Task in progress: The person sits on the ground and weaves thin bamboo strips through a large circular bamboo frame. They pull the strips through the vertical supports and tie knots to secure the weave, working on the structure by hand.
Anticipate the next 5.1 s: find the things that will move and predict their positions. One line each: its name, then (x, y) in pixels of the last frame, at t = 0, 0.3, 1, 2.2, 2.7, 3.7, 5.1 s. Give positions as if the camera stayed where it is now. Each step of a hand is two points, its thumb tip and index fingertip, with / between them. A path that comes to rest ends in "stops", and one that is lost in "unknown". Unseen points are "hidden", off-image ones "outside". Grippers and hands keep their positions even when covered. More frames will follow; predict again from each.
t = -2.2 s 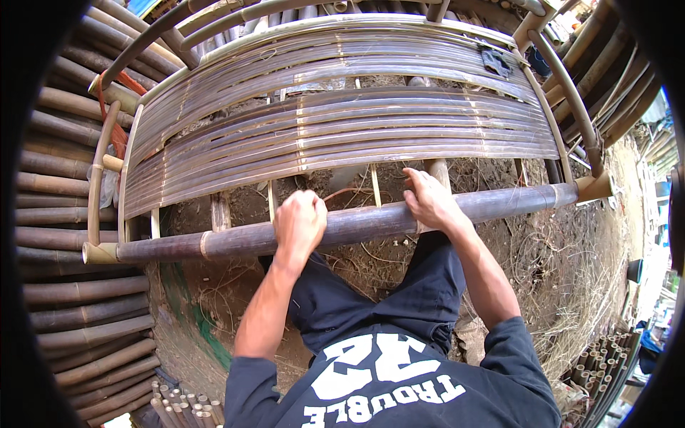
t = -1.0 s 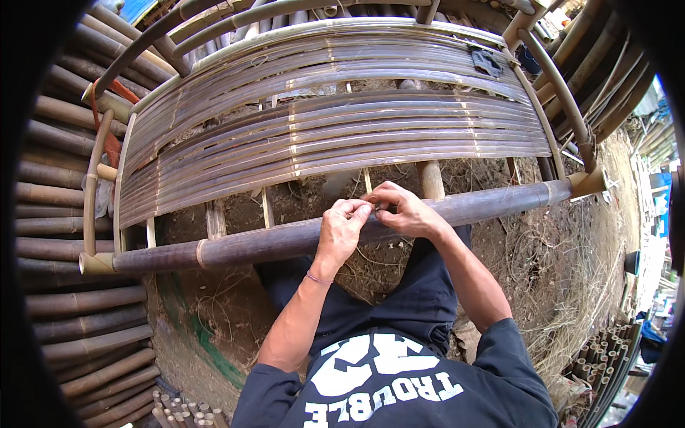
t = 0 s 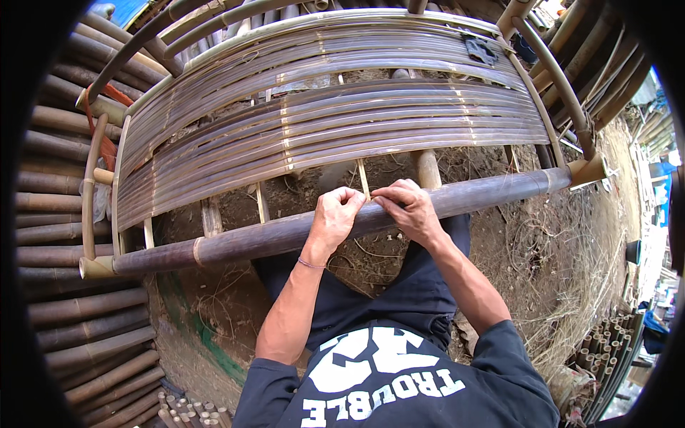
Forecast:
thin reddish-brown binding strip: (370, 200) (370, 199) (375, 203) (364, 198) (350, 228) (369, 222) (369, 222)
thin reddish-brown binding strip: hidden hidden hidden hidden hidden (432, 80) (78, 345)
left hand: (363, 194)/(363, 199) (357, 209)/(348, 204) (367, 203)/(372, 200) (361, 195)/(362, 199) (330, 244)/(332, 248) (334, 304)/(320, 283) (95, 309)/(99, 315)
right hand: (378, 202)/(376, 193) (382, 190)/(383, 189) (382, 208)/(386, 204) (373, 205)/(371, 193) (371, 181)/(373, 170) (422, 87)/(432, 87) (600, 213)/(603, 211)

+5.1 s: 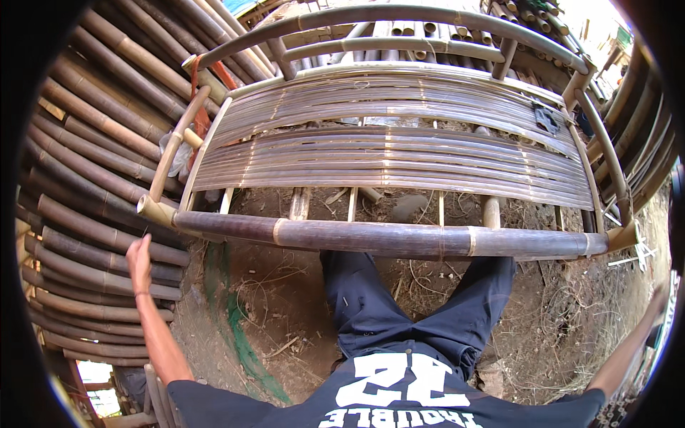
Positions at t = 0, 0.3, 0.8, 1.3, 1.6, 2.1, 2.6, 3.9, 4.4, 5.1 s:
thin reddish-brown binding strip: (147, 231) (371, 264) (392, 276) (385, 276) (380, 278) (381, 278) (378, 275) (361, 279) (369, 262) (374, 272)
left hand: (153, 235)/(153, 242) (330, 214)/(342, 219) (364, 246)/(375, 245) (352, 245)/(364, 242) (347, 249)/(359, 244) (345, 246)/(357, 242) (351, 243)/(364, 248) (353, 218)/(355, 219) (344, 221)/(343, 221) (360, 221)/(363, 225)
right hand: (633, 279)/(636, 279) (427, 263)/(434, 242) (476, 346)/(467, 352) (521, 386)/(518, 394) (536, 410)/(534, 416) (545, 415)/(542, 423) (548, 363)/(559, 356) (367, 224)/(370, 216) (375, 220)/(377, 221) (364, 210)/(359, 214)

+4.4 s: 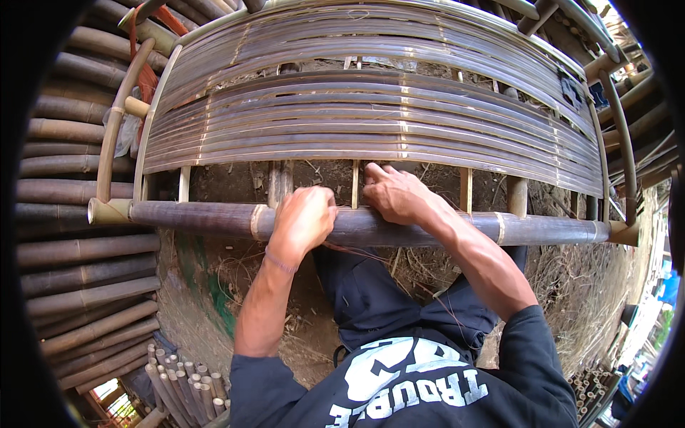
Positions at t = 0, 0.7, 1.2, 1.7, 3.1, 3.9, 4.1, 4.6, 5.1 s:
thin reddish-brown binding strip: (369, 257) (382, 276) (377, 279) (373, 281) (352, 298) (376, 275) (373, 283) (375, 285) (357, 251)
left hand: (334, 207)/(330, 205) (358, 209)/(360, 211) (344, 204)/(341, 201) (347, 202)/(351, 206) (327, 217)/(332, 216) (345, 201)/(342, 196) (352, 210)/(351, 208) (343, 215)/(341, 215) (330, 266)/(354, 272)
right hand: (372, 199)/(373, 197) (362, 194)/(353, 196) (360, 207)/(358, 201) (372, 214)/(356, 190) (381, 215)/(385, 212) (359, 211)/(356, 204) (364, 209)/(359, 197) (364, 207)/(364, 202) (381, 337)/(362, 283)

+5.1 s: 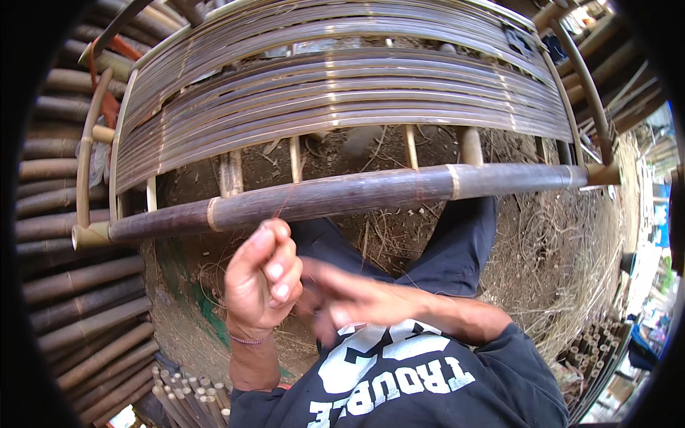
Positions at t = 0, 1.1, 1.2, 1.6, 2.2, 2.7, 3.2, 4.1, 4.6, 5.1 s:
thin reddish-brown binding strip: (417, 187) (396, 190) (435, 201) (504, 191) (481, 229) (481, 229) (481, 229) (481, 229) (481, 229) hidden
thin reddish-brown binding strip: (280, 212) (206, 241) (210, 250) (204, 235) hidden hidden hidden hidden hidden hidden
thin reddish-brown binding strip: hidden hidden hidden hidden hidden hidden (466, 224) (508, 241) (335, 330) (457, 298)
left hand: (259, 232)/(279, 232) (112, 374)/(115, 380) (126, 357)/(128, 365) (135, 331)/(136, 339) (184, 321)/(184, 322) (220, 331)/(214, 326) (378, 264)/(376, 242) (517, 228)/(512, 226) (79, 333)/(84, 320) (449, 293)/(446, 295)
right hand: (325, 301)/(304, 250) (416, 229)/(414, 217) (481, 234)/(486, 231) (616, 247)/(623, 242) (463, 375)/(466, 373) (474, 225)/(476, 224) (470, 218)/(474, 220) (498, 250)/(500, 252) (540, 226)/(540, 228) (459, 296)/(458, 298)

